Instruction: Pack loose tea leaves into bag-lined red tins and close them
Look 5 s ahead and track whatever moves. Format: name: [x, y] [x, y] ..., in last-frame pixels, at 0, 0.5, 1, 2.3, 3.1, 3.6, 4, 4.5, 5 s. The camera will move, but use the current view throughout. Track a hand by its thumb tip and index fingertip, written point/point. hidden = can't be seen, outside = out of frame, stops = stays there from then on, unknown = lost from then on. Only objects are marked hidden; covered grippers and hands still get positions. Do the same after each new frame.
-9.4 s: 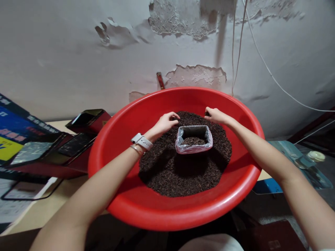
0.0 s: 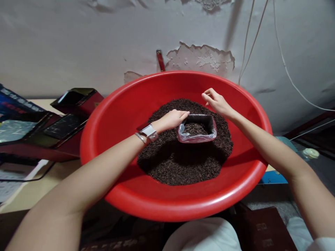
clear plastic liner bag: [197, 129] [197, 129] [197, 129] [198, 129] [200, 124] [202, 124] [198, 129] [199, 129] [196, 133]

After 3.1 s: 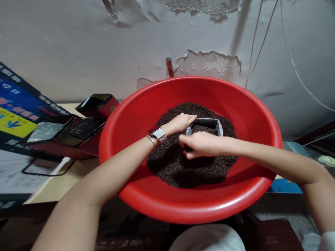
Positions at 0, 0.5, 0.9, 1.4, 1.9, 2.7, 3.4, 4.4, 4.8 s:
red rectangular tea tin: [205, 132] [202, 138] [204, 136] [204, 137] [203, 140] [204, 136] [204, 139] [202, 136] [202, 136]
clear plastic liner bag: [206, 128] [208, 127] [204, 132] [205, 132] [202, 136] [204, 131] [203, 136] [203, 133] [204, 131]
left hand: [196, 117]/[194, 124] [196, 118]/[193, 125] [197, 118]/[194, 125] [198, 118]/[194, 125] [196, 119]/[195, 125] [197, 118]/[194, 125] [196, 119]/[195, 125] [206, 125]/[209, 124] [197, 121]/[192, 127]
right hand: [186, 154]/[183, 146] [183, 152]/[182, 145] [179, 185]/[168, 160] [185, 184]/[179, 167] [190, 142]/[188, 134] [204, 185]/[190, 170] [195, 138]/[195, 129] [202, 116]/[206, 118] [208, 120]/[209, 120]

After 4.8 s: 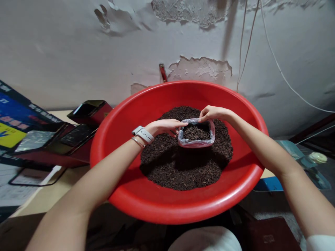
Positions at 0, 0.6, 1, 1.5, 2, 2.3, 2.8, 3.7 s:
clear plastic liner bag: [196, 133] [194, 132] [193, 127] [193, 122] [191, 114] [191, 114] [191, 118] [195, 118]
left hand: [189, 124]/[185, 130] [182, 127]/[174, 127] [176, 122]/[170, 123] [173, 109]/[172, 112] [171, 104]/[167, 110] [172, 103]/[168, 109] [174, 101]/[173, 103] [174, 106]/[185, 107]
right hand: [200, 123]/[201, 122] [210, 131]/[213, 129] [207, 114]/[212, 117] [206, 103]/[216, 109] [210, 94]/[214, 101] [207, 90]/[215, 98] [198, 101]/[201, 99] [186, 188]/[176, 166]

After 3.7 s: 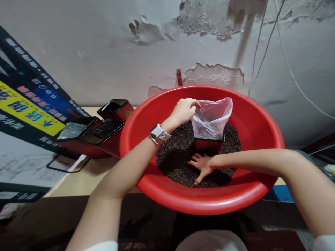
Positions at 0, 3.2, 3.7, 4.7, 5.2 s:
clear plastic liner bag: [211, 119] [210, 131] [213, 123] [216, 132] [216, 136]
left hand: [193, 108]/[202, 109] [212, 127]/[209, 127] [213, 130]/[212, 125] [215, 135]/[218, 134] [217, 136]/[219, 136]
right hand: [197, 187]/[187, 164] [209, 124]/[205, 124] [213, 122]/[212, 128] [230, 104]/[231, 105] unknown

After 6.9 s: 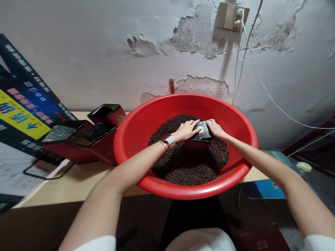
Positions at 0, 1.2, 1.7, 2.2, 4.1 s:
left hand: [200, 128]/[199, 120] [201, 130]/[198, 131] [197, 128]/[193, 131] [192, 123]/[191, 129] [136, 112]/[125, 106]

